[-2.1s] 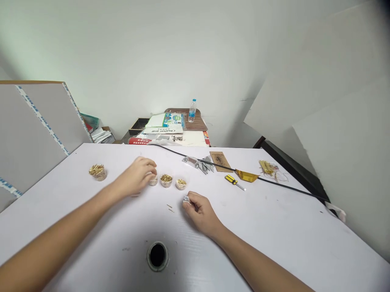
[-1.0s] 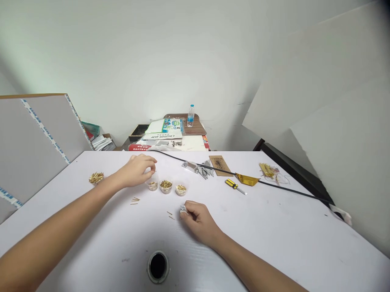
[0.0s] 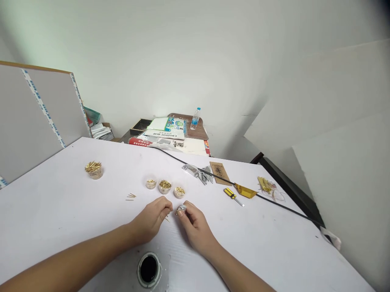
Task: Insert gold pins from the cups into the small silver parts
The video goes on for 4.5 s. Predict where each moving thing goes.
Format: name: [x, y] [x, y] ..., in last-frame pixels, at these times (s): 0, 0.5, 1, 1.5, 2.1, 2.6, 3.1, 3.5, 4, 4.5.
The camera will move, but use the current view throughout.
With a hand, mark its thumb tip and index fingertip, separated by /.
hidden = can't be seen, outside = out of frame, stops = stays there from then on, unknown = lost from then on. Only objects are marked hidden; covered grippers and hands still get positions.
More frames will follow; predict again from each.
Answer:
small silver part: [182, 208] [185, 208] [178, 215] [178, 217] [181, 211] [180, 210] [180, 210] [180, 211] stops
left hand: [169, 206]/[170, 212] [169, 210]/[165, 220] [169, 212]/[165, 226] [167, 218]/[164, 223] [168, 215]/[163, 223] [171, 211]/[163, 221] [171, 212]/[163, 221] [171, 213]/[163, 222] [172, 215]/[163, 223] [171, 215]/[172, 219]
right hand: [179, 208]/[181, 219] [182, 209]/[182, 220] [176, 216]/[171, 221] [177, 219]/[174, 225] [178, 214]/[178, 222] [177, 212]/[175, 218] [177, 211]/[175, 218] [176, 212]/[175, 221] [176, 215]/[174, 223] [177, 215]/[178, 224]

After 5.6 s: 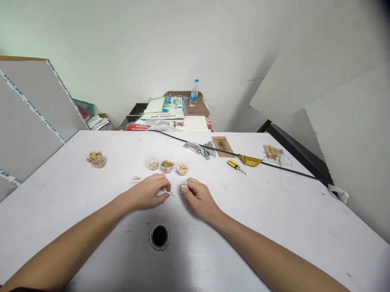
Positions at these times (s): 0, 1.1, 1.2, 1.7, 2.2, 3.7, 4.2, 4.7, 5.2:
gold pin: [169, 193] hidden hidden hidden [178, 185] [177, 186] [177, 190] stops
left hand: [165, 194]/[168, 193] [170, 195]/[171, 197] [173, 196]/[171, 197] [176, 197]/[174, 200] [173, 183]/[177, 186] [175, 188]/[176, 186] [172, 192]/[170, 200] stops
right hand: [181, 186]/[191, 196] [179, 186]/[185, 196] [179, 185]/[184, 195] [184, 181]/[186, 190] [181, 183]/[179, 189] [179, 186]/[181, 195] [179, 189]/[183, 198] stops

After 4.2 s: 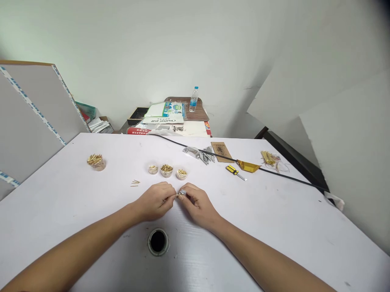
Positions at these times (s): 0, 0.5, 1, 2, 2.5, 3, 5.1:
gold pin: [177, 195] [177, 194] [178, 194] [178, 190] [173, 194] [167, 198] [167, 198]
left hand: [172, 197]/[169, 204] [173, 196]/[170, 203] [173, 195]/[169, 202] [167, 193]/[174, 193] [172, 197]/[170, 199] [158, 197]/[166, 191] [152, 166]/[151, 165]

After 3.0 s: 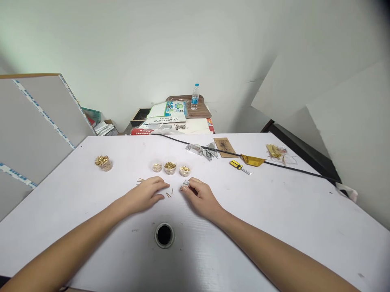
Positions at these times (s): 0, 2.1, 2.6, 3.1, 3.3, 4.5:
gold pin: hidden hidden hidden hidden [171, 158] [180, 183]
left hand: [162, 194]/[170, 187] [155, 165]/[154, 163] [168, 160]/[168, 161] [171, 165]/[168, 166] [176, 158]/[173, 159] [178, 183]/[179, 185]

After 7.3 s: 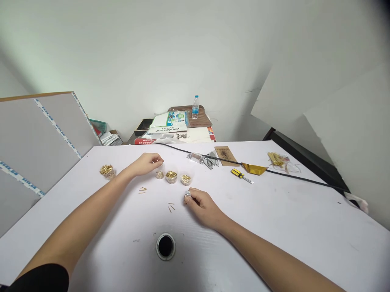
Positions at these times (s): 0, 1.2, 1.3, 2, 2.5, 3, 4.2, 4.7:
left hand: [162, 163]/[162, 164] [185, 188]/[187, 189] [185, 189]/[187, 190] [181, 192]/[182, 191] [182, 195]/[182, 196] [180, 196]/[179, 205] [180, 195]/[174, 204] [178, 196]/[172, 203]
right hand: [184, 197]/[191, 206] [188, 192]/[189, 202] [188, 191]/[189, 201] [185, 190]/[183, 197] [185, 191]/[187, 200] [184, 192]/[187, 202] stops

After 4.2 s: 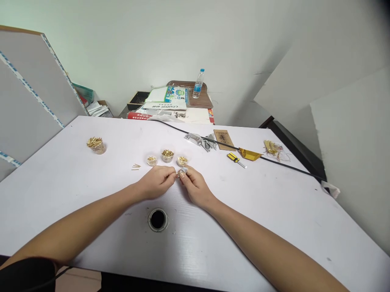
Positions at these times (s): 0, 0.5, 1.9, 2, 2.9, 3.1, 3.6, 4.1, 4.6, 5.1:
gold pin: [177, 174] [177, 174] [178, 174] [177, 174] [178, 178] [178, 178] [177, 177] [168, 174] [171, 182] [171, 182]
left hand: [175, 174]/[168, 182] [174, 175]/[167, 182] [174, 175]/[167, 182] [173, 176]/[167, 182] [172, 179]/[166, 183] [173, 180]/[166, 184] [174, 179]/[167, 185] [166, 173]/[167, 176] [169, 149]/[170, 149] [167, 149]/[168, 152]

